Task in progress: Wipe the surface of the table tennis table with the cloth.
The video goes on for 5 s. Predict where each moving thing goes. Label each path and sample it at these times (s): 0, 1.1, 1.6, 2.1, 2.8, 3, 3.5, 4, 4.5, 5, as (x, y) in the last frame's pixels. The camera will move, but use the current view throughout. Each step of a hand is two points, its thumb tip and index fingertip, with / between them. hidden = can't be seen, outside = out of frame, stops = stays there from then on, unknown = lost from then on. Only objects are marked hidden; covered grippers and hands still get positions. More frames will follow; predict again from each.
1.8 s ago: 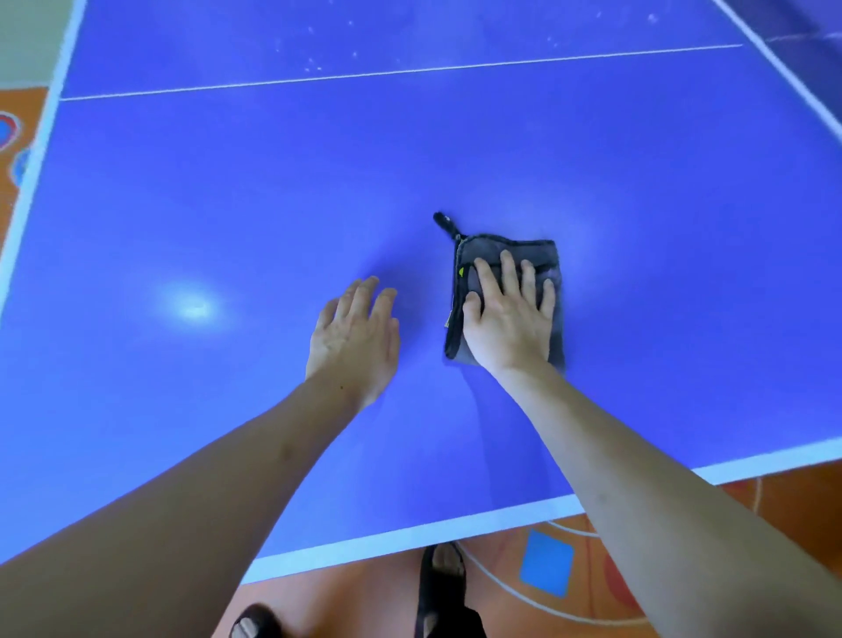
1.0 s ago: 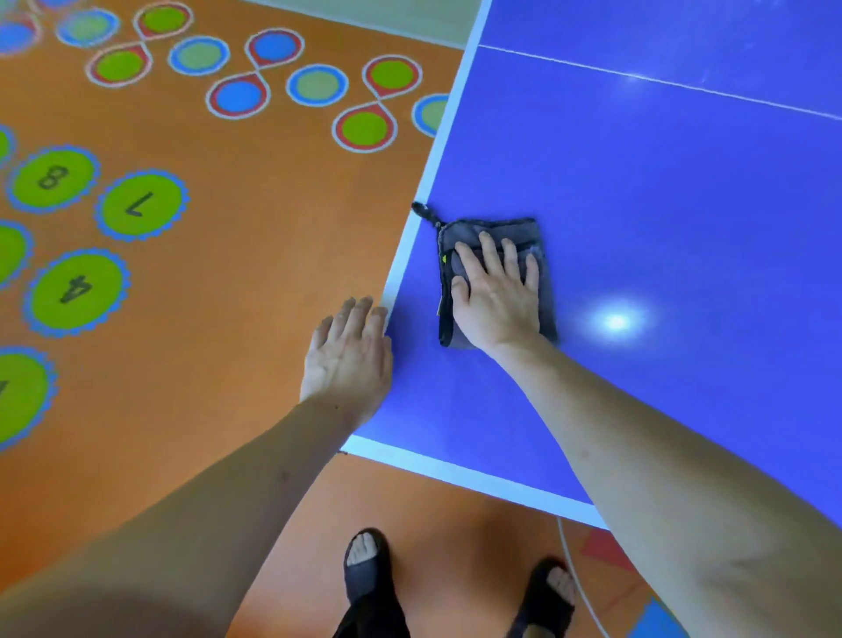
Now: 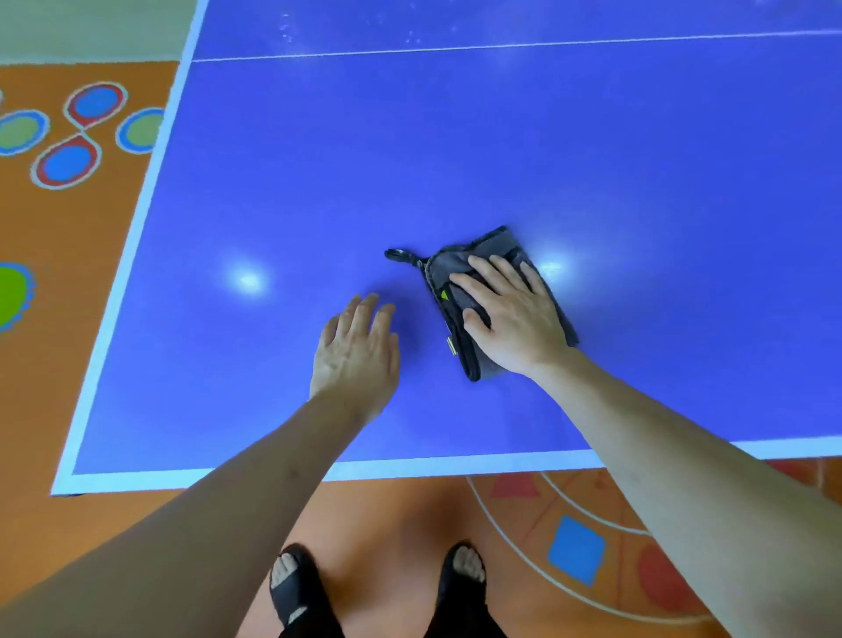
grey and green cleaning cloth: (497, 303) (291, 364) (120, 403) (169, 447) (548, 404) (557, 409) (546, 379) (656, 380) (244, 462) outside
left hand: (386, 336)/(383, 309) (149, 422)/(152, 387) outside outside (352, 453)/(341, 401) (386, 430)/(376, 377) (418, 399)/(401, 335) (465, 368)/(448, 282) outside outside
right hand: (472, 309)/(460, 279) (243, 361)/(265, 326) (65, 420)/(85, 376) (123, 475)/(123, 431) (532, 408)/(526, 384) (552, 394)/(536, 374) (581, 330)/(554, 311) (726, 302)/(678, 256) (284, 355)/(240, 320) outside

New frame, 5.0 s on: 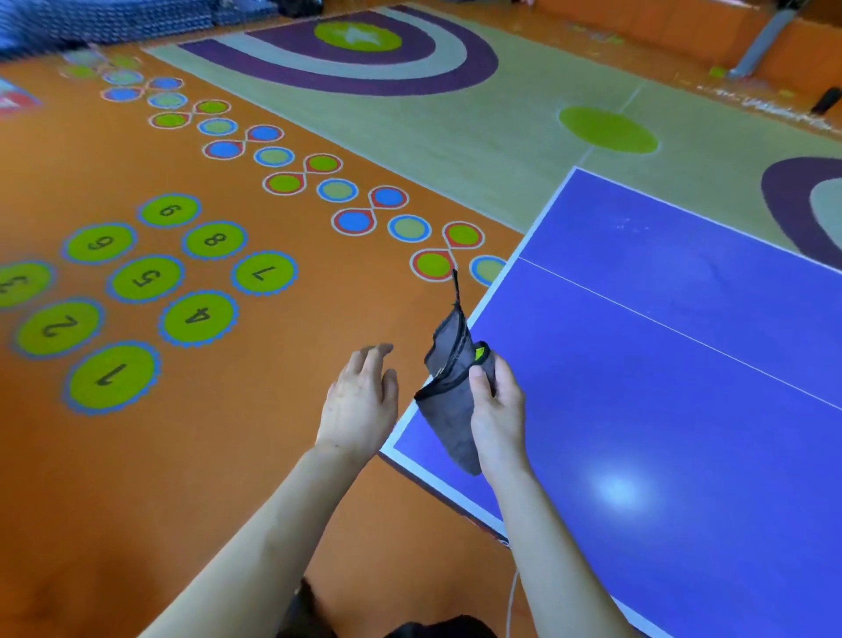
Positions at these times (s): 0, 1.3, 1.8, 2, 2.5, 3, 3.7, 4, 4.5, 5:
grey and green cleaning cloth: (454, 391) (344, 106) (403, 67) (433, 70) (483, 34) (534, 35) (614, 81) (652, 95) (671, 127) (666, 127)
left hand: (386, 370)/(391, 348) (316, 94)/(319, 88) (401, 48)/(406, 53) (433, 52)/(437, 57) (480, 17)/(482, 21) (546, 14)/(542, 25) (633, 74)/(631, 76) (676, 86)/(668, 90) (699, 125)/(690, 124) (674, 131)/(671, 133)
right hand: (477, 368)/(464, 362) (356, 92)/(350, 88) (415, 63)/(411, 56) (444, 65)/(441, 60) (493, 31)/(490, 23) (543, 34)/(541, 27) (621, 82)/(626, 77) (656, 100)/(664, 89) (668, 130)/(682, 126) (656, 129)/(675, 123)

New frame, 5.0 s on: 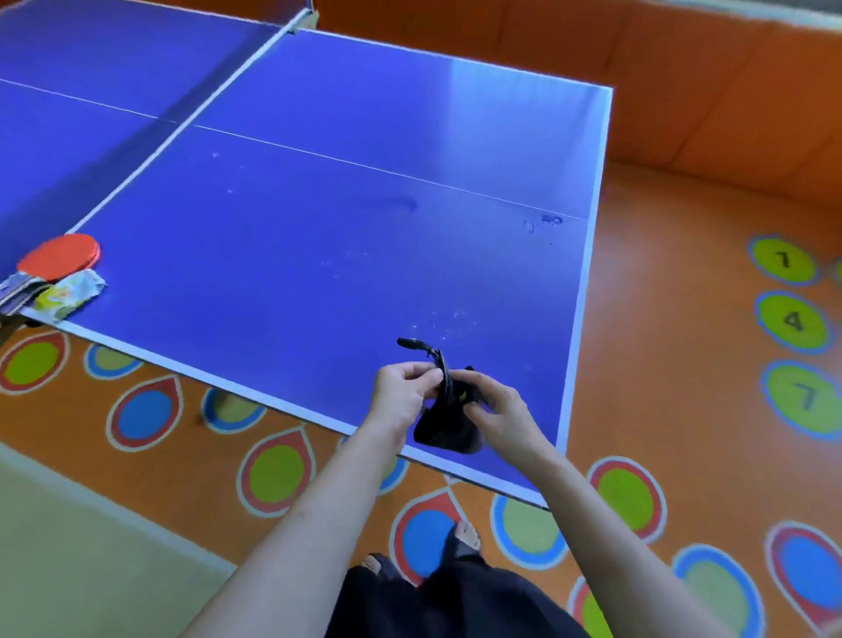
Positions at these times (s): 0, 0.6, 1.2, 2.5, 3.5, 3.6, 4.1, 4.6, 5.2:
grey and green cleaning cloth: (449, 416) (516, 388) (524, 347) (520, 414) (512, 408) (507, 407) (498, 417) (511, 424) (517, 430)
left hand: (437, 375)/(442, 376) (492, 361)/(498, 361) (458, 289)/(462, 296) (443, 363)/(448, 363) (444, 403)/(432, 393) (439, 389)/(428, 381) (458, 385)/(474, 381) (482, 390)/(496, 388) (503, 451)/(515, 435)
right hand: (474, 405)/(447, 377) (538, 367)/(533, 372) (611, 304)/(603, 306) (609, 413)/(600, 412) (558, 460)/(563, 456) (544, 462)/(554, 458) (529, 421)/(542, 436) (499, 377)/(485, 372) (555, 415)/(551, 413)

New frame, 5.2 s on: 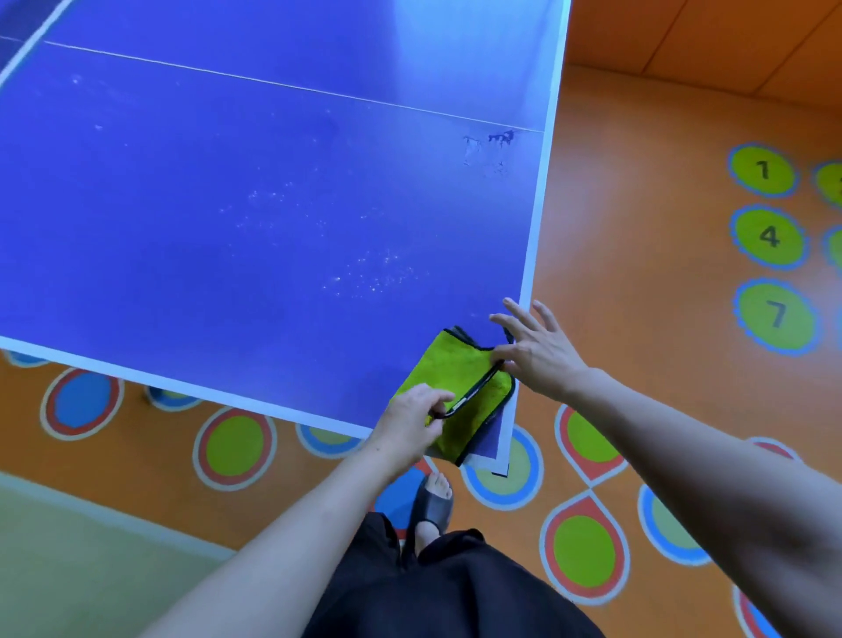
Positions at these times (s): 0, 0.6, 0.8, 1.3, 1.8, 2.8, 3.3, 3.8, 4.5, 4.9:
grey and green cleaning cloth: (455, 392) (453, 396) (453, 397) (453, 407) (455, 432) (453, 413) (475, 299) (503, 173) (493, 165) (448, 255)
left hand: (436, 419)/(451, 399) (443, 453)/(459, 439) (411, 426)/(416, 404) (414, 411)/(410, 406) (410, 397)/(410, 374) (375, 390)/(393, 381) (392, 277)/(409, 266) (414, 163)/(429, 147) (416, 161)/(428, 152) (364, 251)/(380, 231)
right hand: (501, 369)/(496, 367) (515, 384)/(500, 385) (477, 368)/(463, 347) (474, 369)/(474, 359) (496, 406)/(504, 395) (417, 394)/(442, 361) (446, 279)/(469, 255) (478, 154)/(494, 137) (467, 147)/(484, 131) (419, 238)/(444, 215)

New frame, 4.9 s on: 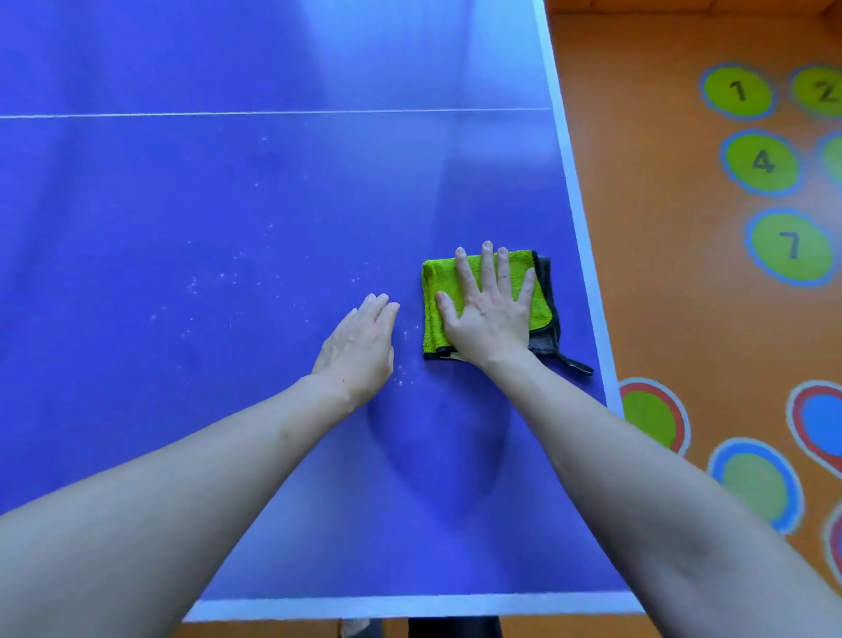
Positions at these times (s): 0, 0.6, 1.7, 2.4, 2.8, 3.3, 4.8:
grey and green cleaning cloth: (487, 305) (455, 547) (428, 318) (423, 116) (412, 130) (386, 302) (329, 526)
left hand: (377, 334)/(389, 297) (311, 552)/(327, 496) (321, 328)/(333, 285) (335, 163)/(342, 128) (318, 193)/(325, 155) (274, 343)/(284, 294) (191, 557)/(194, 491)
right hand: (444, 293)/(466, 251) (401, 531)/(432, 469) (384, 295)/(410, 257) (387, 98)/(405, 74) (372, 116)/(391, 90) (336, 288)/(362, 249) (275, 499)/(301, 444)

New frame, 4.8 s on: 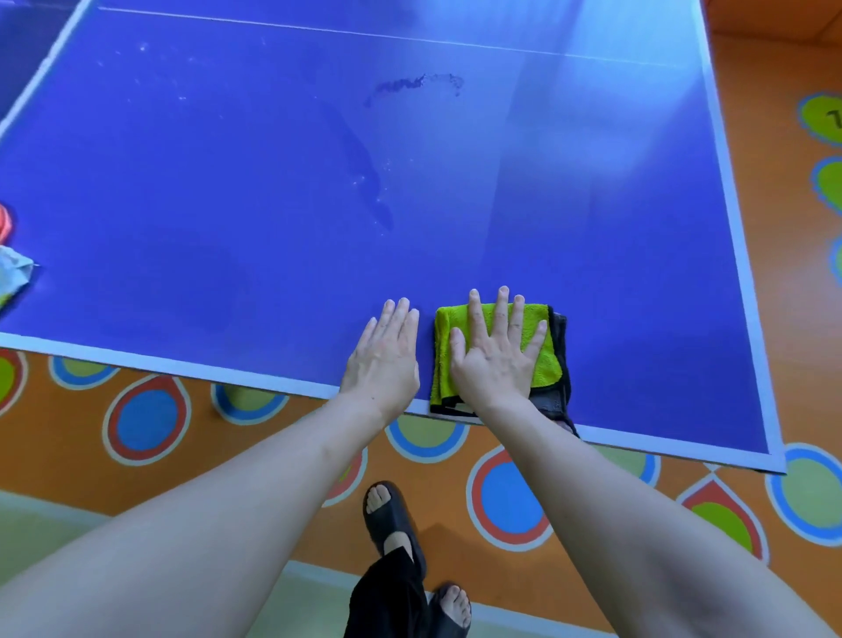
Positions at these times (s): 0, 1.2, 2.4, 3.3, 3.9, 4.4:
grey and green cleaning cloth: (499, 360) (512, 116) (500, 106) (484, 78) (662, 92) (670, 104)
left hand: (401, 350)/(408, 301) (442, 107)/(445, 73) (413, 100)/(418, 64) (425, 106)/(430, 72) (590, 115)/(595, 92) (550, 124)/(557, 101)
right hand: (459, 329)/(481, 293) (482, 91)/(497, 71) (474, 95)/(508, 75) (460, 67)/(475, 44) (640, 80)/(651, 59) (644, 93)/(659, 73)

